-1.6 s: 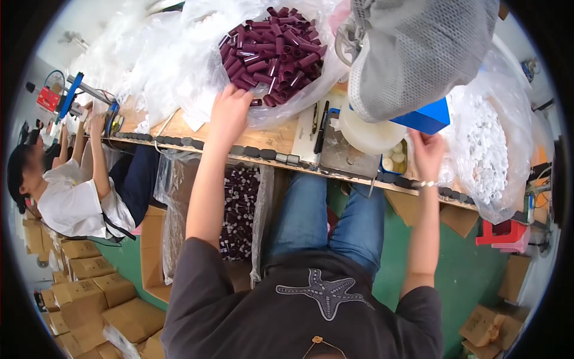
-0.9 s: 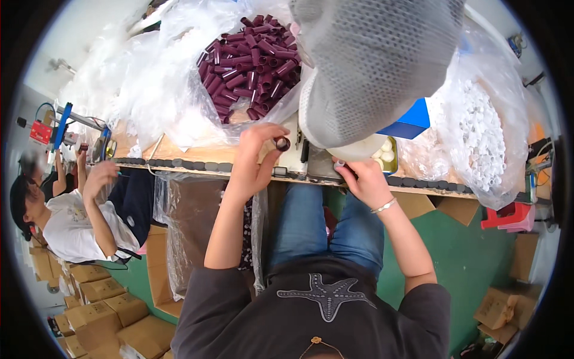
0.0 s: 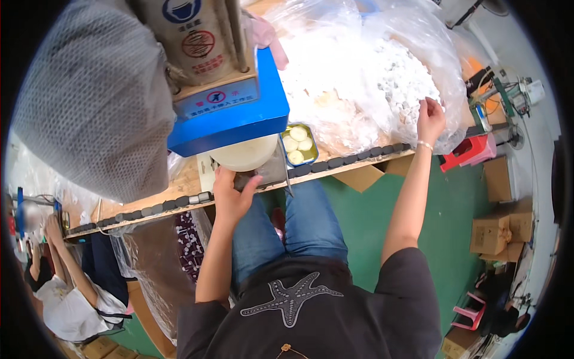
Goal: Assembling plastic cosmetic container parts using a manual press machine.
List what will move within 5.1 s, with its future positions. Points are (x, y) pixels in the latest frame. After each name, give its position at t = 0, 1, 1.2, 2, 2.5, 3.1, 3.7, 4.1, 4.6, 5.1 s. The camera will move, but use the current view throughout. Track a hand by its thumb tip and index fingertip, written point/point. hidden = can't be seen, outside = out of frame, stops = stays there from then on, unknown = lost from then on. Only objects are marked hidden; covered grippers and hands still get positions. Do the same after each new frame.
small white plastic plug: (425, 102) (304, 143) (303, 136) (256, 168) (253, 166) (250, 163) hidden hidden hidden hidden
purple plastic tube: hidden hidden hidden hidden hidden hidden hidden (145, 165) (166, 188) (203, 198)
white plastic inner sleeve: hidden hidden hidden hidden hidden hidden (312, 129) (297, 158) (277, 179) (268, 167)
left hand: (259, 178)/(250, 161) (260, 176)/(252, 167) (260, 176)/(251, 167) (256, 178)/(251, 165) (258, 186)/(240, 168) (253, 171)/(246, 161) (152, 184)/(153, 176) (146, 172)/(146, 160) (171, 192)/(157, 187) (211, 204)/(201, 182)
right hand: (421, 101)/(423, 99) (309, 144)/(310, 141) (306, 140)/(307, 136) (256, 172)/(263, 169) (301, 173)/(300, 156) (322, 87)/(330, 80) (309, 134)/(308, 124) (296, 158)/(295, 146) (278, 178)/(275, 167) (268, 165)/(270, 159)

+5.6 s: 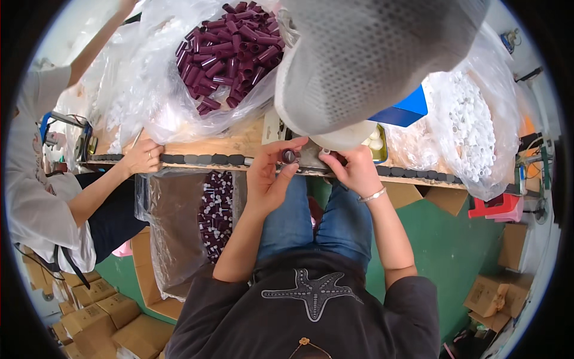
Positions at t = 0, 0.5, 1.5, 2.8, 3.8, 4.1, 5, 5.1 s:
purple plastic tube: (289, 156) (319, 153) (310, 158) (319, 153) hidden hidden hidden hidden
white plastic inner sleeve: hidden hidden hidden hidden hidden hidden (408, 129) (382, 132)
left hand: (296, 165)/(291, 144) (327, 160)/(324, 141) (322, 162)/(314, 144) (322, 158)/(321, 146) (320, 170)/(310, 145) (301, 166)/(292, 145) (204, 160)/(200, 149) (208, 103)/(204, 95)
right hand: (324, 158)/(328, 155) (361, 184)/(363, 174) (384, 196)/(385, 190) (379, 147)/(380, 144) (360, 179)/(369, 156) (403, 137)/(405, 131) (408, 134)/(410, 121) (384, 136)/(385, 123)

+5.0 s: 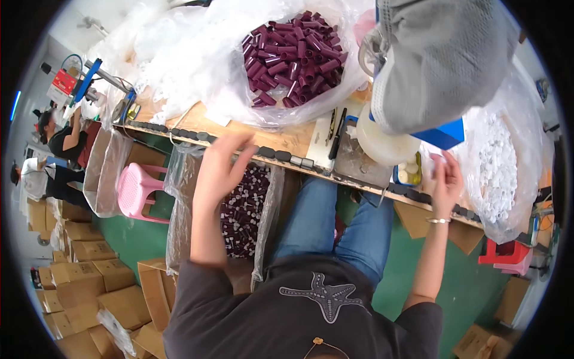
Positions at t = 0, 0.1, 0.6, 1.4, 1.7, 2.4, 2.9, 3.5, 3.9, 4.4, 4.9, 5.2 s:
purple plastic tube: hidden hidden (259, 103) (361, 166) (360, 163) (352, 163) (352, 163) (357, 165) (356, 163) (361, 164) (356, 167) (357, 167)
white plastic inner sleeve: (439, 158) (416, 156) (364, 166) hidden hidden hidden hidden hidden hidden hidden hidden hidden
small white plastic plug: hidden hidden hidden hidden hidden hidden hidden hidden (476, 177) (416, 160) (365, 163) (366, 164)
left hand: (249, 149)/(246, 139) (263, 98)/(260, 89) (257, 112)/(252, 97) (359, 174)/(364, 157) (355, 172)/(364, 158) (358, 174)/(362, 155) (353, 169)/(357, 159) (360, 173)/(362, 162) (358, 172)/(361, 159) stops
right hand: (438, 162)/(441, 151) (416, 160)/(419, 148) (364, 170)/(363, 163) (383, 206)/(387, 197) (388, 211)/(391, 202) (433, 207)/(435, 201) (484, 186)/(485, 179) (474, 184)/(473, 179) (472, 173)/(473, 173) (419, 165)/(419, 165) (369, 166)/(375, 152) (366, 168)/(371, 157)

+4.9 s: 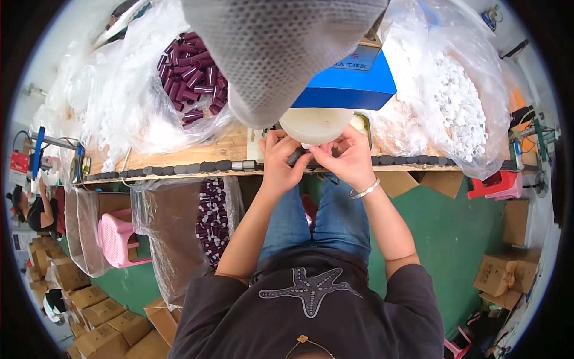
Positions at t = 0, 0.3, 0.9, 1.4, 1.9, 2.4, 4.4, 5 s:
purple plastic tube: hidden hidden hidden hidden (191, 115) (192, 113) (299, 155) (297, 156)
white plastic inner sleeve: hidden hidden hidden hidden (409, 102) (364, 160) hidden hidden
left hand: (310, 156)/(307, 140) (309, 156)/(307, 139) (298, 171)/(282, 143) (302, 152)/(297, 139) (187, 183)/(183, 176) (192, 123)/(193, 108) (309, 159)/(307, 145) (300, 159)/(299, 141)
right hand: (313, 147)/(316, 131) (312, 150)/(314, 137) (377, 175)/(380, 158) (399, 92)/(404, 92) (403, 101)/(405, 98) (360, 161)/(361, 151) (366, 186)/(365, 176) (449, 129)/(447, 122)

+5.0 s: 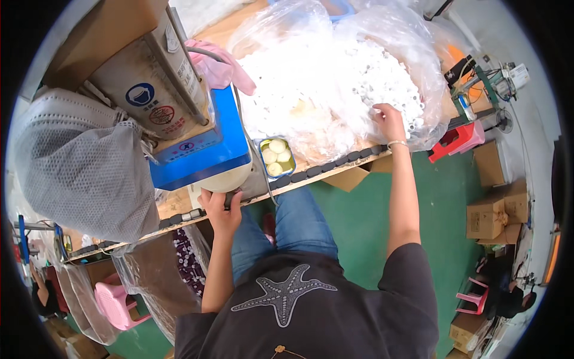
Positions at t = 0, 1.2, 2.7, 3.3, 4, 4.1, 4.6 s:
purple plastic tube: (232, 195) (233, 195) (230, 195) (233, 197) (238, 189) (239, 188) (209, 226)
small white plastic plug: hidden (283, 155) (350, 127) (291, 146) (239, 185) (239, 183) (209, 220)
left hand: (238, 194)/(230, 180) (244, 194)/(238, 183) (232, 194)/(228, 181) (241, 192)/(236, 185) (244, 195)/(231, 180) (243, 199)/(222, 183) (235, 205)/(222, 191)
right hand: (379, 115)/(376, 108) (285, 163)/(285, 159) (349, 136)/(349, 132) (285, 155)/(283, 153) (251, 197)/(250, 176) (264, 198)/(263, 172) (296, 195)/(293, 185)

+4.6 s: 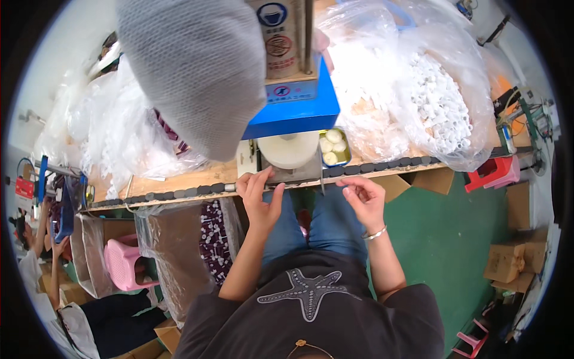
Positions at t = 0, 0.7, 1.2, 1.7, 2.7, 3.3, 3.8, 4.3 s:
purple plastic tube: (249, 202) (206, 237) hidden hidden hidden hidden hidden hidden
small white plastic plug: (250, 197) (207, 231) hidden hidden hidden hidden hidden hidden
purple plastic tube: hidden hidden (185, 138) (203, 158) (285, 168) (288, 169) (280, 173) (279, 173)
white plastic inner sleeve: hidden hidden (311, 156) (297, 166) hidden hidden hidden hidden
left hand: (282, 186)/(273, 168) (211, 241)/(203, 239) (185, 141)/(180, 141) (208, 163)/(203, 149) (298, 173)/(289, 165) (298, 171)/(290, 158) (292, 173)/(285, 163) (288, 175)/(282, 160)
right hand: (345, 187)/(344, 177) (355, 101)/(357, 98) (306, 156)/(310, 151) (293, 173)/(293, 164) (338, 194)/(337, 183) (342, 196)/(340, 185) (380, 173)/(381, 167) (422, 121)/(428, 127)

